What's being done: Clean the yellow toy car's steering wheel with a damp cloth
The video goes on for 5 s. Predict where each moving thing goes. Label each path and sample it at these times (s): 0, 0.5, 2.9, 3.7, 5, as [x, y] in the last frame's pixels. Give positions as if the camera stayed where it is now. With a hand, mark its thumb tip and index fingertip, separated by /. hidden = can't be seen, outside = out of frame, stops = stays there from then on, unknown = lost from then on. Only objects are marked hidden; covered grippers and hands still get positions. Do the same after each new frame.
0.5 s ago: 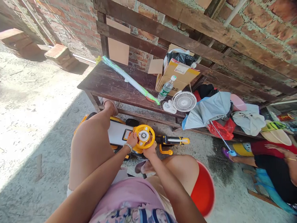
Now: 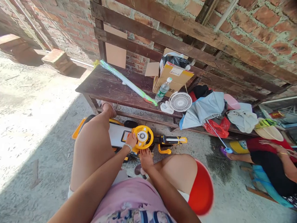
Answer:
yellow-brown patterned cloth: [145, 152] [157, 141] [168, 152] [171, 135] [162, 131]
right hand: [143, 156]/[141, 150] [151, 150]/[151, 142] [166, 146]/[166, 144] [172, 137]/[170, 134] [163, 138]/[161, 133]

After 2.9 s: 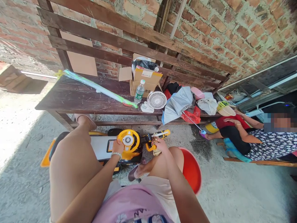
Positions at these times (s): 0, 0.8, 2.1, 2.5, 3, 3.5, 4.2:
yellow-brown patterned cloth: [156, 149] [157, 132] [147, 130] [146, 135] [148, 134] [135, 160] [143, 146]
right hand: [154, 143]/[153, 142] [158, 134]/[156, 132] [149, 137]/[147, 133] [149, 135]/[148, 133] [140, 140]/[138, 136] [134, 169]/[130, 163] [138, 154]/[133, 148]

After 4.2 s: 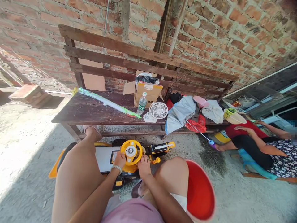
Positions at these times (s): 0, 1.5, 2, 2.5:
yellow-brown patterned cloth: [146, 157] [172, 144] [165, 151] [158, 157]
right hand: [141, 167]/[136, 159] [172, 143]/[171, 141] unknown

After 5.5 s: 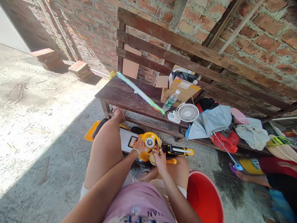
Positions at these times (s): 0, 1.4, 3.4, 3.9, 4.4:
yellow-brown patterned cloth: hidden [136, 153] [138, 138] [158, 138] [153, 135]
left hand: [145, 141]/[144, 140] [136, 115]/[135, 115] [132, 110]/[130, 112] stops

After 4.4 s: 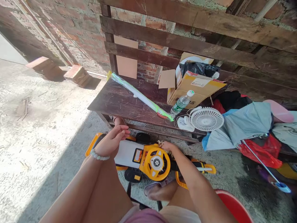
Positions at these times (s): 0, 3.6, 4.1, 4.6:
yellow-brown patterned cloth: [161, 144] [196, 158] [178, 154] [169, 152]
left hand: [128, 130]/[128, 129] [148, 135]/[145, 131] stops
right hand: [162, 149]/[163, 148] [195, 162]/[194, 161] [182, 159]/[183, 160] [169, 157]/[169, 155]

